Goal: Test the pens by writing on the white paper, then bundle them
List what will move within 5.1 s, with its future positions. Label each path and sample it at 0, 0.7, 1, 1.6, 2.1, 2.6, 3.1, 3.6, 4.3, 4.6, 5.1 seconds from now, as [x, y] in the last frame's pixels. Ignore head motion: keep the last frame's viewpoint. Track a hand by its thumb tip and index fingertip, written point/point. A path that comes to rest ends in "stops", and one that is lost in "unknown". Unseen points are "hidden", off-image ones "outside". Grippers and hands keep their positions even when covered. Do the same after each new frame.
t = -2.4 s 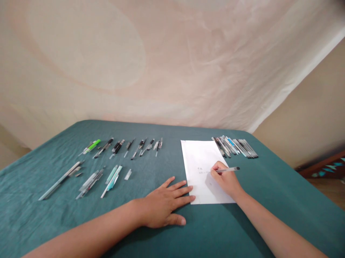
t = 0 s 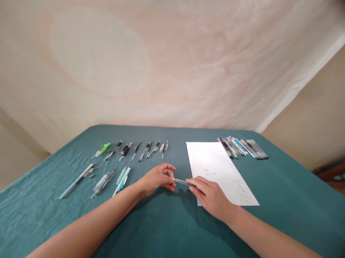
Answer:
grey gel pen: [186, 183] [192, 180] [191, 182] [187, 184] [187, 189] [188, 189] [186, 179] [193, 168] [265, 148] [261, 148] [263, 149]
translucent pen cap: [172, 178] [175, 176] [176, 179] [176, 182] [175, 187] [173, 182] [171, 177] [180, 167] hidden hidden hidden
left hand: [178, 180]/[176, 172] [176, 177]/[179, 177] [178, 181]/[182, 180] [182, 185]/[183, 188] [186, 189]/[186, 193] [187, 190]/[185, 195] [179, 180]/[179, 182] [177, 179]/[180, 170] [177, 179]/[181, 182] [177, 180]/[181, 182] [172, 169]/[176, 170]
right hand: [194, 189]/[186, 182] [197, 183]/[191, 178] [196, 185]/[189, 181] [193, 190]/[188, 188] [190, 193]/[188, 194] [192, 194]/[189, 196] [196, 184]/[188, 179] [210, 171]/[206, 169] [270, 155]/[272, 155] [271, 155]/[269, 156] [261, 149]/[258, 147]

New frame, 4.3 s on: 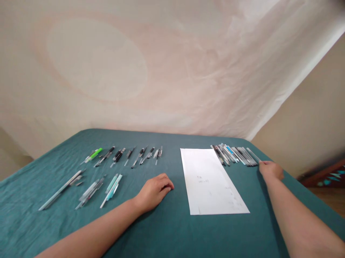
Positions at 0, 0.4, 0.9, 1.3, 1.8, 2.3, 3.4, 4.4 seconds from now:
clear retractable pen barrel: [161, 152] [161, 152] [161, 152] [164, 155] [168, 158] [169, 178] stops
black ink refill: [158, 156] [158, 156] [158, 156] [157, 161] [163, 168] [169, 177] [169, 177] [176, 173]
frosted pen grip section: [156, 154] [156, 154] [156, 154] [156, 162] [156, 173] [157, 185] hidden [150, 177]
left hand: [171, 187]/[174, 190] [171, 188]/[175, 190] [165, 177]/[170, 178] [163, 149]/[161, 146] [169, 161]/[166, 159] [163, 176]/[165, 172] [161, 176]/[161, 176] [177, 176]/[179, 174]
right hand: [260, 163]/[262, 163] [260, 163]/[259, 164] [252, 157]/[249, 155] [210, 169]/[205, 167] [208, 173]/[202, 173] [207, 174]/[202, 173] [174, 163]/[174, 164] [185, 164]/[184, 161]

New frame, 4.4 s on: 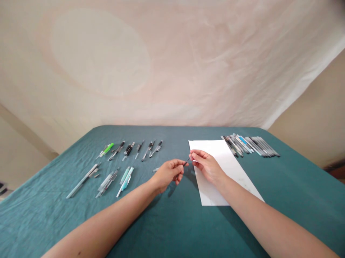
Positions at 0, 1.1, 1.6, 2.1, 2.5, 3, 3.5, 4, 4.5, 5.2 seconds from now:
black ink refill: [184, 165] [187, 163] [188, 161] [192, 155] [190, 158] [188, 162] [187, 159] stops
frosted pen grip section: [156, 170] [156, 170] [156, 170] hidden hidden hidden hidden [165, 165] [182, 162] [200, 148]
left hand: [186, 168]/[188, 166] [164, 151]/[163, 175] unknown
right hand: [194, 155]/[192, 152] [193, 156]/[190, 157] [195, 154]/[194, 154] [201, 150]/[199, 150] [198, 151]/[196, 151] [193, 154]/[190, 154] [186, 166]/[183, 163] [184, 168]/[182, 165] [184, 166]/[183, 163] [206, 143]/[202, 145]

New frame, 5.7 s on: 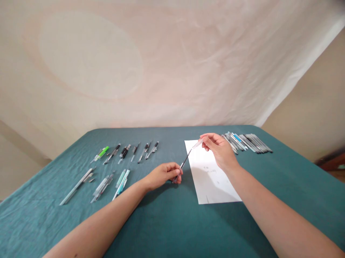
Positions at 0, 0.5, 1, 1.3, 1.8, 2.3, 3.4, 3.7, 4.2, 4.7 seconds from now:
frosted pen grip section: [197, 144] [195, 149] [195, 149] [190, 155] [186, 159] [184, 163] [185, 160] stops
right hand: [205, 138]/[201, 138] [200, 142]/[197, 143] [200, 145]/[196, 143] [195, 152]/[191, 149] [191, 154]/[188, 153] [189, 156]/[186, 157] stops

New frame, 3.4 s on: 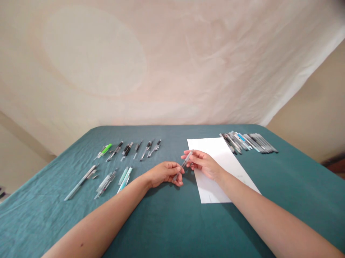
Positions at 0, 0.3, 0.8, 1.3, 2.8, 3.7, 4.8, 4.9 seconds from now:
clear retractable pen barrel: [179, 172] [179, 172] [179, 172] [179, 172] [173, 162] [167, 150] [156, 150] [153, 148]
frosted pen grip section: [188, 158] [188, 159] [188, 159] [188, 159] [186, 157] [181, 161] [159, 165] [157, 163]
left hand: [182, 168]/[184, 174] [182, 169]/[184, 174] [182, 170]/[184, 174] [182, 170]/[184, 175] [177, 162]/[176, 162] [168, 150]/[168, 149] [155, 138]/[159, 147] [150, 136]/[151, 150]
right hand: [190, 158]/[186, 155] [191, 157]/[187, 155] [190, 159]/[187, 158] [192, 157]/[188, 156] [193, 155]/[191, 153] [184, 163]/[185, 174] [184, 165]/[183, 169] [186, 163]/[184, 169]

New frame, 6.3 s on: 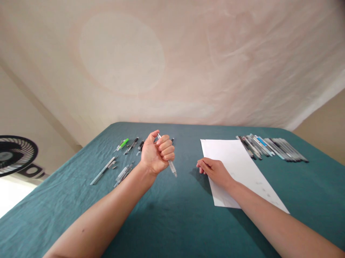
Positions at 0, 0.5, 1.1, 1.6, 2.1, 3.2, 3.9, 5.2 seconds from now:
clear retractable pen barrel: [164, 149] [166, 153] [168, 154] [171, 154] [174, 154] [203, 162] [220, 155] [231, 149]
frosted pen grip section: [173, 169] [172, 173] [175, 175] [177, 175] [180, 173] [198, 182] [214, 173] hidden
left hand: [160, 132]/[157, 145] [163, 135]/[157, 147] [164, 133]/[160, 148] [168, 138]/[163, 150] [171, 137]/[168, 149] [206, 168]/[208, 171] [216, 185]/[215, 189] [217, 206]/[227, 197]
right hand: [200, 162]/[198, 169] [200, 162]/[198, 169] [200, 162]/[198, 170] [200, 163]/[198, 170] [200, 163]/[198, 169] [207, 151]/[203, 153] [221, 144]/[223, 151] [230, 156]/[226, 153]

